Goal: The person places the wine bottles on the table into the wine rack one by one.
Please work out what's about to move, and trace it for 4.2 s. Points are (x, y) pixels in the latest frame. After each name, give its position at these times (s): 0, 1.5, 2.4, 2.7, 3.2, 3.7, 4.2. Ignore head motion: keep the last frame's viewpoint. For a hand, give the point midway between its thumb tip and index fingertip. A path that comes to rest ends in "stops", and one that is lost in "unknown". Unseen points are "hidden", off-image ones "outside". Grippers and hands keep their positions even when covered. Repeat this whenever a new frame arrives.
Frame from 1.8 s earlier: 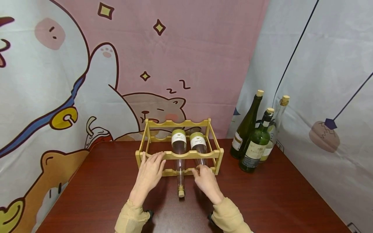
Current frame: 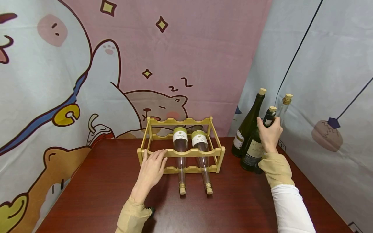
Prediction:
dark green wine bottle with gray and cream label: (257, 145) (256, 149) (259, 154) (259, 155) (259, 155) (256, 157) (247, 160)
right hand: (268, 117) (270, 128) (278, 134) (280, 136) (281, 137) (279, 137) (270, 141)

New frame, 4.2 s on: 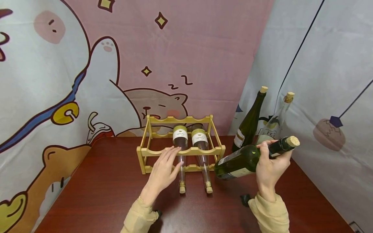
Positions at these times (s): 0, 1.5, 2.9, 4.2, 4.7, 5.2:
dark green wine bottle with gray and cream label: (248, 160) (218, 172) (208, 172) (195, 167) stops
left hand: (183, 156) (209, 179) (205, 178) (191, 171) stops
right hand: (272, 140) (242, 153) (235, 150) (232, 153) (233, 160) (228, 168)

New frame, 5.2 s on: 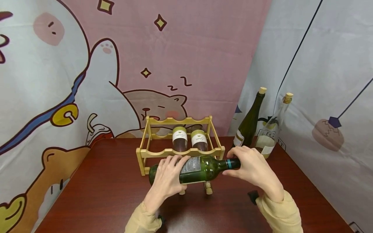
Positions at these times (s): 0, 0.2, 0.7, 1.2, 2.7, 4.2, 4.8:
dark green wine bottle with gray and cream label: (194, 170) (194, 171) (195, 172) (196, 172) (191, 175) (175, 185) (170, 186)
left hand: (190, 172) (191, 172) (193, 173) (195, 173) (189, 176) (159, 154) (158, 155)
right hand: (228, 168) (226, 172) (227, 177) (227, 180) (218, 191) (200, 214) (191, 216)

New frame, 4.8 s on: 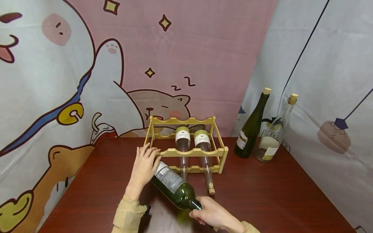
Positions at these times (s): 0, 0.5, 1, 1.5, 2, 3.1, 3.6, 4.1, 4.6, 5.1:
dark green wine bottle with gray and cream label: (173, 186) (173, 183) (172, 179) (168, 174) (166, 167) (163, 155) (162, 152) stops
right hand: (193, 216) (189, 214) (181, 211) (172, 205) (168, 198) (160, 183) (157, 179) (157, 175) stops

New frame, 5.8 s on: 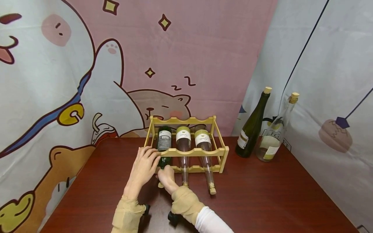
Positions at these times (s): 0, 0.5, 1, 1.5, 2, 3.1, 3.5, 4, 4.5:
right hand: (158, 173) (158, 174) (161, 170) (165, 167) (163, 175) (161, 176) stops

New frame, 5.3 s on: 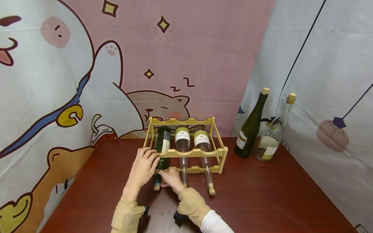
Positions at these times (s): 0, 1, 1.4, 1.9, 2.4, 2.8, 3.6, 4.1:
right hand: (158, 175) (158, 176) (157, 176) (159, 177) (157, 178) (157, 178) (159, 177) (175, 168)

